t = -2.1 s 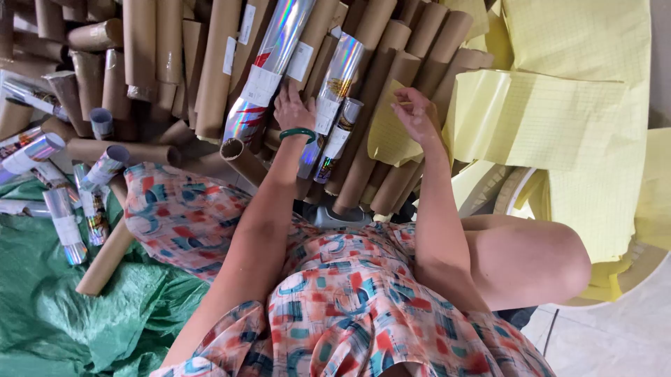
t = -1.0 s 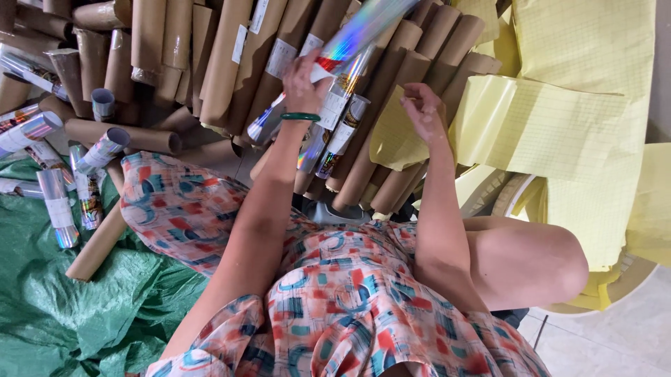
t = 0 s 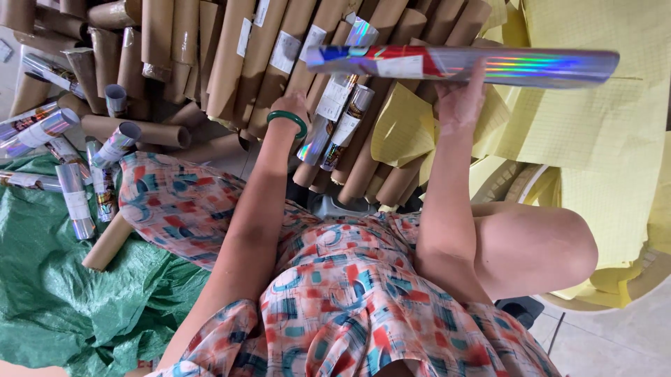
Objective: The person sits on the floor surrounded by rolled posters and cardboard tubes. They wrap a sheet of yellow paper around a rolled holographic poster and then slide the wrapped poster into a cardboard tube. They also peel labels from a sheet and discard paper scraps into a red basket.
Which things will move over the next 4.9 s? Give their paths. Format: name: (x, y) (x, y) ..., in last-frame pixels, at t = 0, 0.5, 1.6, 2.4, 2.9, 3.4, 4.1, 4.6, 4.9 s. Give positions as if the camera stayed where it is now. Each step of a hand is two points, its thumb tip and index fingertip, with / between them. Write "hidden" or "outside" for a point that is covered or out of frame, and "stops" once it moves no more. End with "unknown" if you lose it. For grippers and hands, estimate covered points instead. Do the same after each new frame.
long holographic poster roll with red print: (461, 65) (490, 66) (423, 81) (479, 86) stops
short brown cardboard tube: (295, 99) (329, 51) (356, 104) (476, 86) (470, 87) (426, 85) (474, 74) stops
short holographic poster roll with gold print: (347, 128) (347, 128) (347, 128) (357, 102) (376, 102) (381, 86) (416, 88) (419, 99) (410, 82)
white shipping label: (345, 130) (345, 130) hidden hidden (367, 115) (366, 75) (396, 83) (405, 96) (397, 89)
left hand: (305, 125)/(302, 95) (341, 64)/(324, 30) (341, 42)/(332, 31) (345, 114)/(340, 104) (365, 105)/(354, 90) (374, 78)/(366, 62) (389, 103)/(386, 58) (397, 126)/(400, 75) (392, 123)/(385, 58)
right hand: (481, 61)/(472, 57) (536, 86)/(516, 74) (410, 71)/(426, 53) (472, 80)/(480, 71) (460, 78)/(467, 70) (408, 77)/(410, 66) (402, 90)/(410, 84) (435, 77)/(440, 79) (399, 88)/(402, 84)

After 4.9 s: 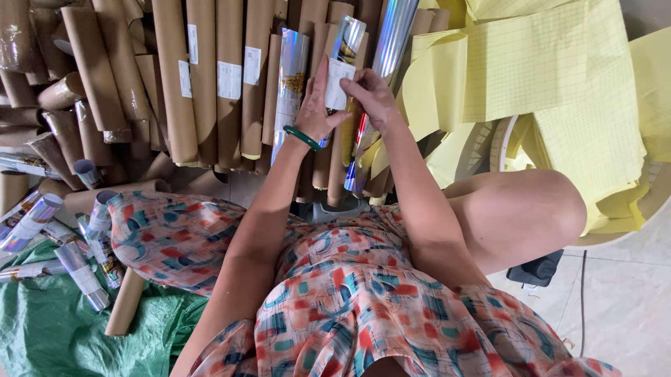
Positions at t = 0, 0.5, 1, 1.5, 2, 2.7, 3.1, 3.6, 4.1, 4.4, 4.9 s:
short brown cardboard tube: (319, 58) (319, 58) (319, 58) (319, 58) (319, 58) (319, 58) (319, 58) (319, 58) (319, 58) (319, 58) (322, 72)
short holographic poster roll with gold print: (339, 75) (274, 64) (232, 63) stops
white shipping label: (339, 84) (354, 71) (334, 64) (307, 66) (310, 57) (337, 64) (281, 36) (331, 86) (329, 86) (330, 87) (345, 70)
white label backing paper: hidden hidden hidden hidden hidden (357, 53) (473, 27) hidden hidden hidden hidden
left hand: (349, 118)/(321, 57) (292, 91)/(258, 62) (311, 77)/(293, 65) (309, 62)/(311, 55) (313, 64)/(308, 54) (327, 76)/(325, 74) (265, 55)/(266, 53) (298, 94)/(293, 80) (321, 117)/(314, 82) (326, 124)/(308, 74) (342, 104)/(341, 81)
right hand: (344, 82)/(348, 77) (360, 69)/(360, 69) (354, 68)/(349, 69) (344, 73)/(342, 75) (342, 73)/(342, 76) (346, 74)/(352, 70) (449, 52)/(433, 55) (348, 88)/(344, 78) (343, 92)/(346, 90) (343, 90)/(348, 89) (354, 68)/(358, 54)

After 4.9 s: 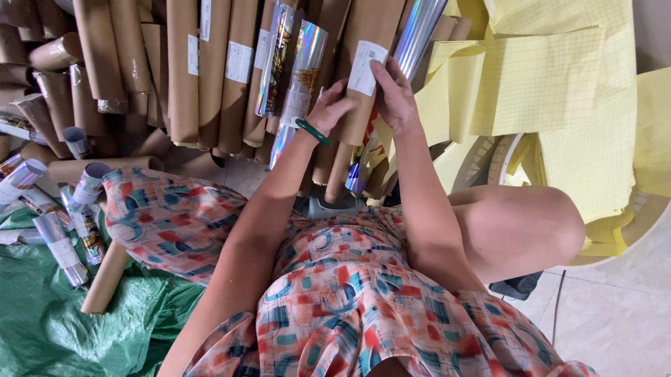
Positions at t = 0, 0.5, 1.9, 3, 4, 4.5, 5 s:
short brown cardboard tube: (364, 68) (323, 80) stops
short holographic poster roll with gold print: (275, 60) (283, 54) (282, 70) (327, 59) outside (247, 66) (329, 200)
white shipping label: (367, 67) (343, 84) (343, 84) (343, 84) (343, 84) hidden hidden
yellow wrapping paper sheet: hidden hidden hidden hidden (386, 19) (346, 96) (341, 150)
left hand: (356, 101)/(355, 77) (293, 81)/(258, 51) (276, 42)/(305, 36) (319, 38)/(316, 36) outside (278, 43)/(234, 10) (349, 133)/(332, 91)
right hand: (373, 66)/(377, 52) (358, 78)/(370, 58) (343, 109)/(338, 87) (395, 122)/(381, 101) outside (431, 36)/(435, 28) (398, 82)/(394, 58)

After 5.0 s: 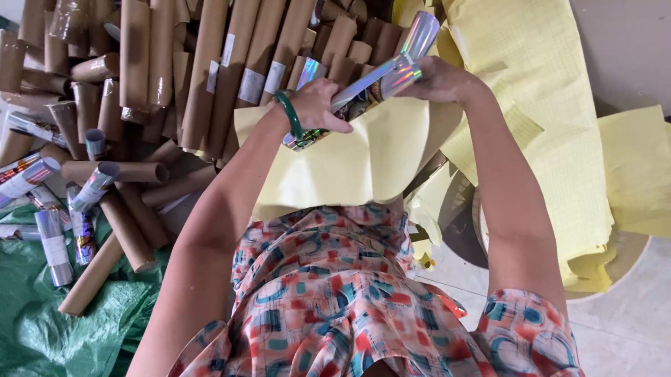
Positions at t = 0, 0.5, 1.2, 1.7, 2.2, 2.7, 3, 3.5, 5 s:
short holographic poster roll with gold print: (351, 96) (365, 96) (353, 70) (357, 109) (355, 144) (360, 150) hidden hidden hidden
yellow wrapping paper sheet: (341, 152) (345, 151) (311, 133) (306, 109) (337, 126) (337, 122) (341, 125) (339, 106) (290, 100)
yellow paper scrap: hidden hidden (473, 84) (487, 128) stops
left hand: (350, 134)/(337, 98) (357, 128)/(345, 100) (338, 101)/(323, 74) (337, 136)/(332, 92) (338, 164)/(337, 132) (350, 184)/(345, 132) (337, 170)/(336, 134) (344, 150)/(334, 139) (287, 70)/(291, 76)
right hand: (396, 92)/(393, 73) (405, 90)/(402, 87) (454, 127)/(463, 98) (385, 160)/(380, 155) (402, 174)/(400, 167) (395, 151)/(400, 147) (384, 131)/(388, 127) (352, 132)/(355, 105) (345, 128)/(339, 105)

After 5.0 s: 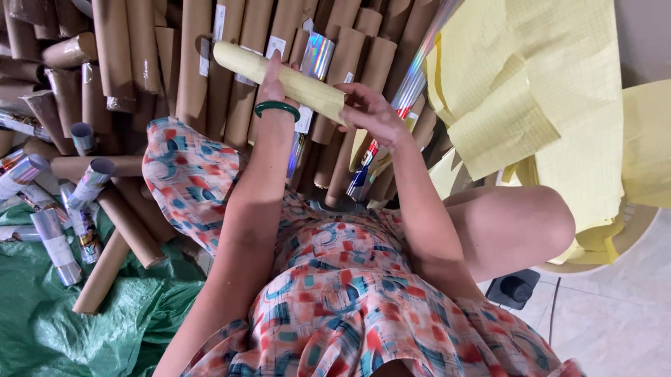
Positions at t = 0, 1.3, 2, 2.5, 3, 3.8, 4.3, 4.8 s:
short brown cardboard tube: (340, 75) (358, 58) (348, 95) (358, 99) (354, 97) (362, 108) (357, 115) (344, 111)
yellow wrapping paper sheet: (283, 84) (244, 43) (361, 35) (359, 29) (343, 28) (357, 87) (357, 98) (390, 88)
left hand: (279, 50)/(283, 56) (253, 19)/(232, 18) (376, 57)/(352, 13) (383, 53)/(373, 26) (368, 65)/(362, 40) (349, 80)/(356, 63) (344, 93)/(357, 71) (378, 123)/(360, 77)
right hand: (342, 114)/(334, 89) (347, 84)/(368, 47) (333, 117)/(349, 83) (337, 111)/(354, 74) (338, 105)/(355, 74) (337, 115)/(354, 79) (364, 100)/(360, 83) (395, 91)/(384, 83)

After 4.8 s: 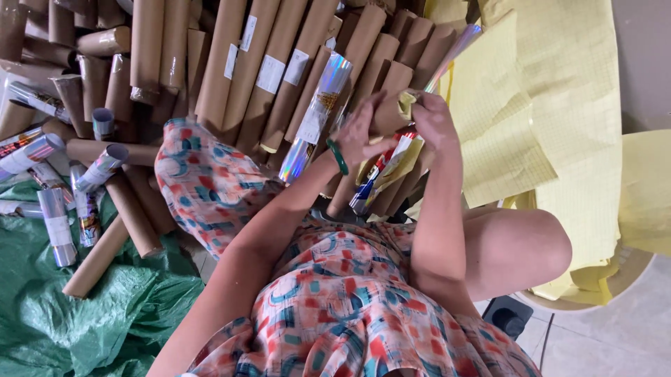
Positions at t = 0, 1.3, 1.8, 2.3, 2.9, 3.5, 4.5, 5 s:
short brown cardboard tube: (388, 115) (352, 85) (377, 83) (396, 74) (396, 74) (396, 74) (396, 74) hidden
long brown cardboard tube: (354, 173) (354, 173) (376, 130) (379, 80) (387, 77) (409, 60) (425, 37) (352, 33)
left hand: (392, 136)/(379, 90) (356, 129)/(334, 98) (348, 127)/(349, 109) (356, 129)/(351, 111) (367, 88)/(359, 65) (375, 108)/(372, 93) (386, 130)/(371, 107) (371, 130)/(344, 103)
right hand: (410, 107)/(400, 98) (424, 92)/(425, 86) (377, 116)/(405, 98) (367, 110)/(377, 99) (369, 109)/(381, 80) (393, 95)/(399, 79) (404, 80)/(405, 74) (365, 85)/(370, 71)

